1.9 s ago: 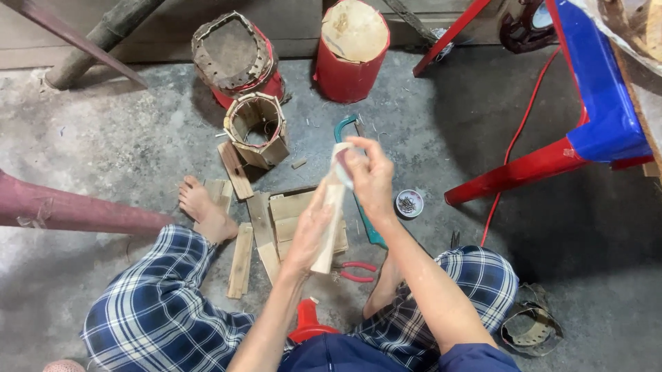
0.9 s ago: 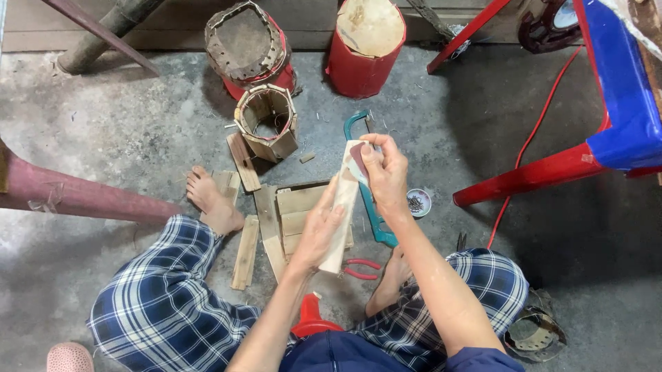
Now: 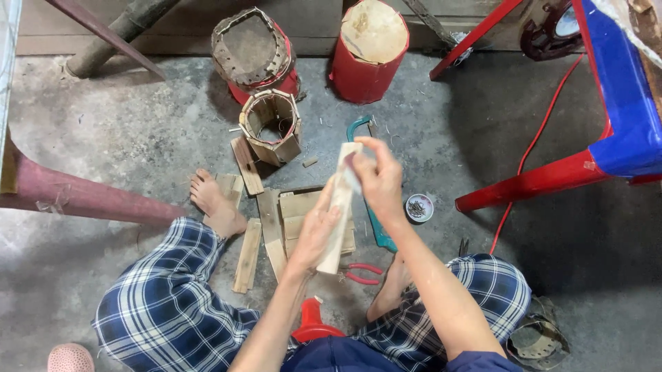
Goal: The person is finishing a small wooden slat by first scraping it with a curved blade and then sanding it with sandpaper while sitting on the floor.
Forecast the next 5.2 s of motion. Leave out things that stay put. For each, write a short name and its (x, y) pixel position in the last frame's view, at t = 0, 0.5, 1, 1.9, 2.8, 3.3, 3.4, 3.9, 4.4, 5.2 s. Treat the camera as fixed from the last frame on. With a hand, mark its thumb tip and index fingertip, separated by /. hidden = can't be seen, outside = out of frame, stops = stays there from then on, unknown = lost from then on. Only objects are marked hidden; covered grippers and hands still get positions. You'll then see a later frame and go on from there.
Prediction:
pale wooden slat: (339, 208) (334, 204) (332, 201) (332, 198) (343, 202) (327, 192) (328, 194) (307, 192) (311, 192) (321, 203)
folded maroon sandpaper: (353, 169) (349, 175) (340, 184) (340, 183) (370, 159) (401, 177) (398, 177) (345, 185) (340, 195) (336, 208)
left hand: (342, 204)/(335, 174) (327, 192)/(323, 166) (331, 196)/(326, 173) (329, 195)/(326, 171) (342, 201)/(338, 175) (317, 195)/(348, 173) (317, 194)/(350, 175) (326, 188)/(323, 183) (325, 187)/(329, 183) (338, 192)/(336, 193)
right hand: (358, 156)/(358, 141) (352, 162)/(358, 137) (343, 171)/(355, 137) (345, 172)/(351, 141) (373, 145)/(387, 117) (406, 144)/(397, 137) (399, 144)/(391, 137) (345, 184)/(346, 165) (344, 184)/(334, 175) (340, 205)/(329, 195)

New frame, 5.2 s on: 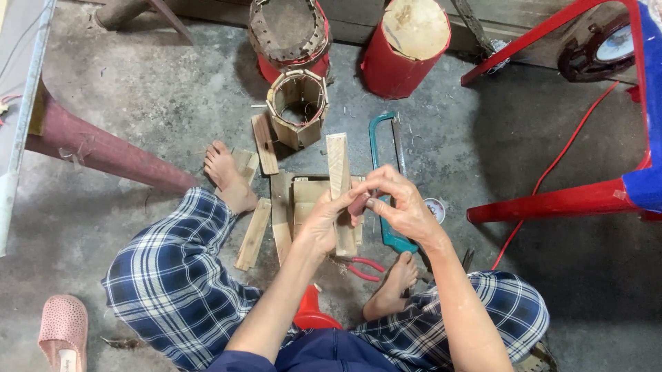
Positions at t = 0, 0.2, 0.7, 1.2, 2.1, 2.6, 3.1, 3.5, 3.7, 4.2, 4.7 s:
pale wooden slat: (341, 194) (338, 187) (346, 191) (355, 208) (354, 212) (354, 214) (354, 214) (356, 216) stops
folded maroon sandpaper: (359, 203) (372, 181) (387, 169) (387, 167) (381, 174) (383, 171) (384, 170) (391, 165) stops
left hand: (361, 186)/(357, 186) (354, 180)/(356, 177) (327, 170)/(364, 169) (360, 191)/(365, 172) (360, 194)/(356, 169) (359, 196)/(354, 170) (362, 197)/(357, 169) (366, 199)/(363, 170) stops
right hand: (363, 199)/(354, 188) (374, 182)/(372, 175) (391, 167)/(388, 165) (394, 166)/(393, 148) (375, 175)/(383, 162) (376, 170)/(384, 158) (379, 166)/(385, 157) (389, 164)/(396, 154) stops

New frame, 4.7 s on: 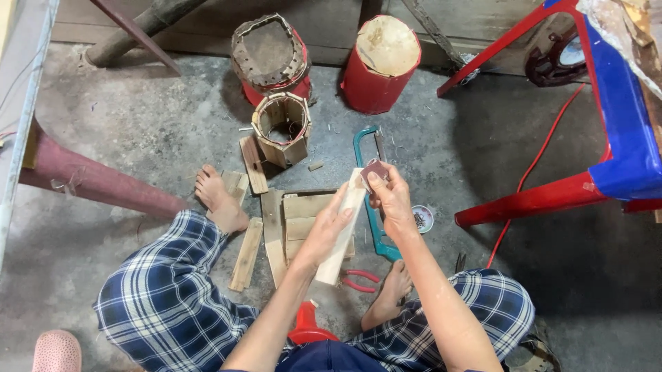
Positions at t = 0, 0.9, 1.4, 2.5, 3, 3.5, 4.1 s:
pale wooden slat: (343, 226) (341, 227) (341, 228) (340, 221) (315, 230) (296, 228) (289, 251)
folded maroon sandpaper: (374, 174) (373, 176) (374, 174) (365, 158) (341, 152) (275, 190) (286, 194)
left hand: (351, 208)/(346, 181) (349, 207)/(347, 180) (350, 211)/(348, 181) (343, 206)/(333, 175) (313, 238)/(295, 192) (287, 219)/(275, 198) (280, 243)/(267, 214)
right hand: (370, 173)/(372, 165) (366, 176)/(369, 172) (369, 172)/(371, 168) (362, 158)/(357, 156) (338, 151)/(330, 144) (275, 196)/(263, 182) (284, 199)/(272, 174)

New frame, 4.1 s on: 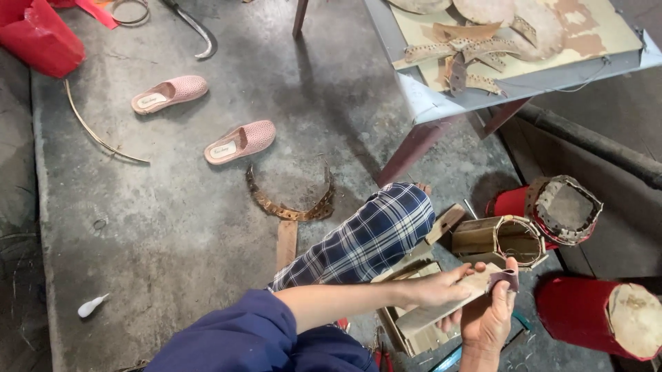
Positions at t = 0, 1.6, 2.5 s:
pale wooden slat: (451, 301) (471, 278) (414, 324)
folded maroon sandpaper: (504, 281) (512, 269) (433, 289)
black smartphone: hidden outside (235, 186)
left hand: (467, 292)/(470, 267) (157, 353)/outside (261, 198)/(226, 165)
right hand: (504, 282)/(511, 261) (520, 262)/(511, 259) (434, 286)/(439, 291)

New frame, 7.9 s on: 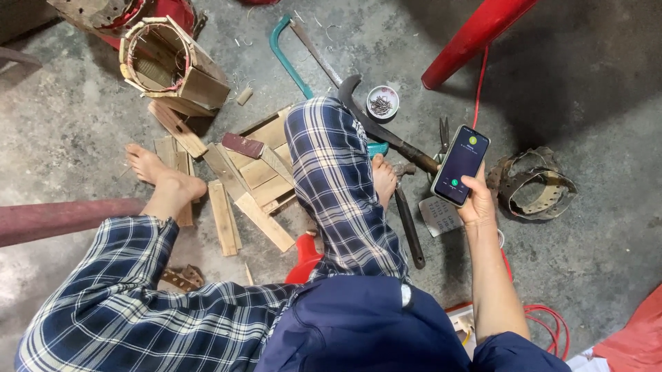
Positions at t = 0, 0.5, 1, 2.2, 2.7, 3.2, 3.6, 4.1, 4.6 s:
folded maroon sandpaper: (243, 146) (243, 146) (243, 146) (243, 146) (243, 146) (243, 146) (243, 146) (245, 141) (271, 143)
black smartphone: (461, 165) (455, 159) (465, 164) (471, 200) (468, 195) (468, 195) (468, 195) hidden hidden
right hand: (459, 180)/(476, 150) (450, 172)/(478, 140) (485, 161)/(483, 153) (436, 239)/(453, 213) (436, 235)/(453, 209) (463, 225)/(475, 202) (556, 186)/(578, 169) (305, 151)/(299, 135) (279, 166)/(278, 126)

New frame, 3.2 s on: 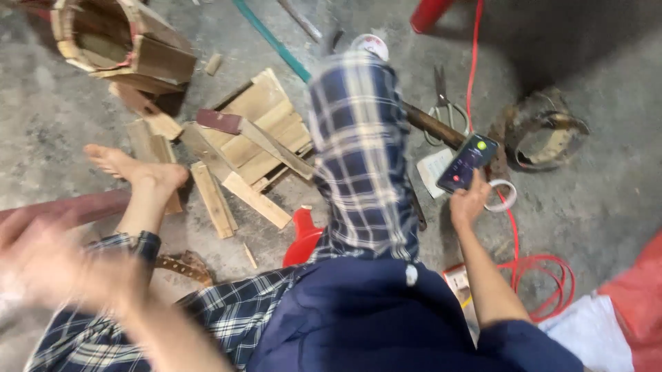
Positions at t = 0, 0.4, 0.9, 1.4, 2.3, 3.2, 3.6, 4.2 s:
pale wooden slat: (273, 146) (273, 146) (273, 146) (274, 152) (271, 139) (255, 131) (243, 139) (260, 133)
folded maroon sandpaper: (219, 122) (219, 122) (227, 124) (250, 127) (297, 97) (264, 121) (237, 130) (273, 106)
left hand: (150, 203)/(127, 158) (212, 145)/(194, 143) (234, 116)/(211, 120) (260, 116)/(240, 107) (268, 126)/(259, 116) (253, 101)/(245, 103) (241, 113)/(231, 109) (245, 108)/(247, 103)
right hand: (466, 193)/(479, 168) (569, 151)/(596, 130) (288, 133)/(280, 116) (264, 150)/(258, 106) (303, 106)/(307, 93) (271, 113)/(271, 108) (264, 148)/(244, 113) (280, 106)/(285, 95)

